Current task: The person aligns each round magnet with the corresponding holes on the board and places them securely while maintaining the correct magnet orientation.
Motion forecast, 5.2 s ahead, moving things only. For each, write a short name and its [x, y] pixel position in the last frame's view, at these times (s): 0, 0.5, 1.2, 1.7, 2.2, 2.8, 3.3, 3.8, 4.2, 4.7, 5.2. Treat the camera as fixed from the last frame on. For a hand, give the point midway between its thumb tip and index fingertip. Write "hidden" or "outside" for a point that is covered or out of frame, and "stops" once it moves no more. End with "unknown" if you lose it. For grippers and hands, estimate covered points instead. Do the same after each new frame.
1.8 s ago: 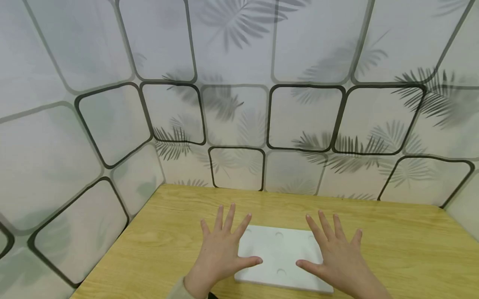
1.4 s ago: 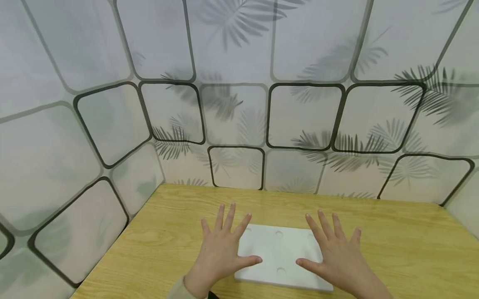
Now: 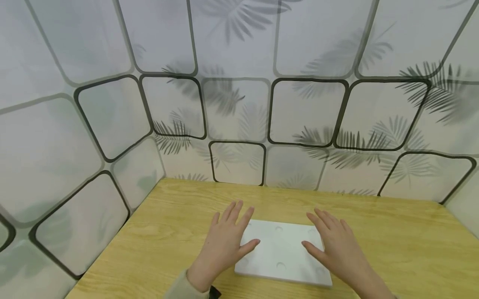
left hand: [256, 223] [263, 236] [267, 260] [262, 271] [257, 274] [256, 273] stops
right hand: [305, 228] [307, 229] [309, 228] [309, 229] [308, 229] [316, 230] [324, 238] [328, 244] [328, 249] [331, 257] [336, 262]

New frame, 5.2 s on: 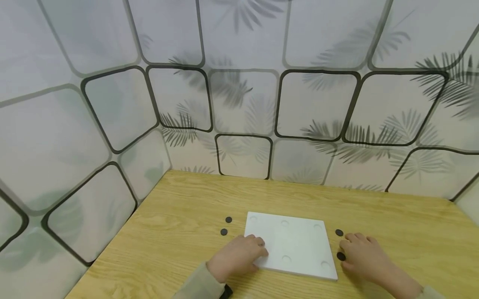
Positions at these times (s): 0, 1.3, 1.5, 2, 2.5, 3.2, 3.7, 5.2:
round black magnet: [341, 256] [340, 256] [340, 256] [340, 256] [342, 258] [335, 255] [326, 257] [326, 264]
right hand: [342, 258] [342, 259] [341, 260] [340, 259] [344, 262] [337, 258] [330, 260] [329, 268]

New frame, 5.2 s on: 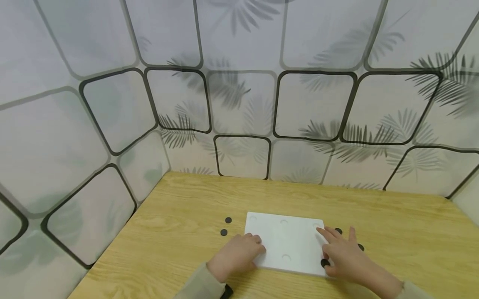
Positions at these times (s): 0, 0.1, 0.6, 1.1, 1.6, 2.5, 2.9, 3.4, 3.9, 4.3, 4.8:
right hand: [328, 266] [328, 266] [328, 265] [330, 253] [335, 244] [352, 238] [352, 240] [354, 244] [356, 245] [358, 246] [362, 248]

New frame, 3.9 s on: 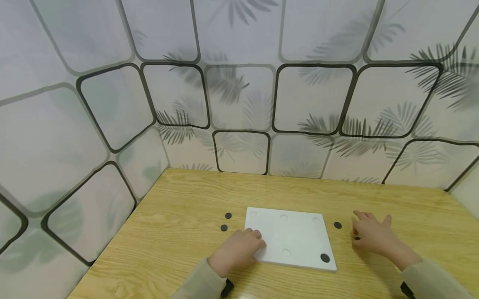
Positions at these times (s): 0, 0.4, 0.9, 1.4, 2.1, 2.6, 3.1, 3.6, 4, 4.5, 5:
round black magnet: [358, 238] [358, 239] [358, 239] [359, 239] [358, 240] [352, 239] [342, 235] [327, 225] [317, 220] stops
right hand: [355, 239] [357, 240] [361, 242] [361, 242] [360, 243] [354, 240] [345, 235] [329, 226] [319, 221] stops

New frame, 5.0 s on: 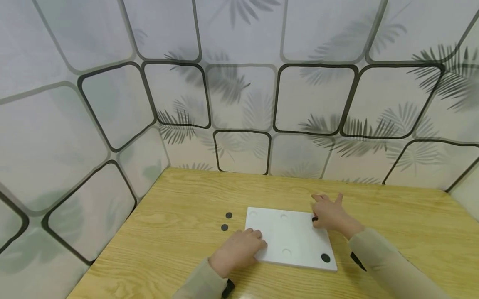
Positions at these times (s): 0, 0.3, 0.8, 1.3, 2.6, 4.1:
right hand: [318, 221] [318, 221] [319, 221] [327, 221] [338, 224] [342, 227]

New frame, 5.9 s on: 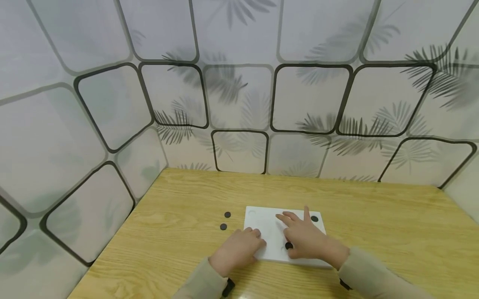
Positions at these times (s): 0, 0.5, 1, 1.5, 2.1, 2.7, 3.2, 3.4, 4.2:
right hand: [292, 248] [287, 251] [288, 250] [289, 250] [281, 238] [287, 226] [308, 226] [315, 227] [318, 245]

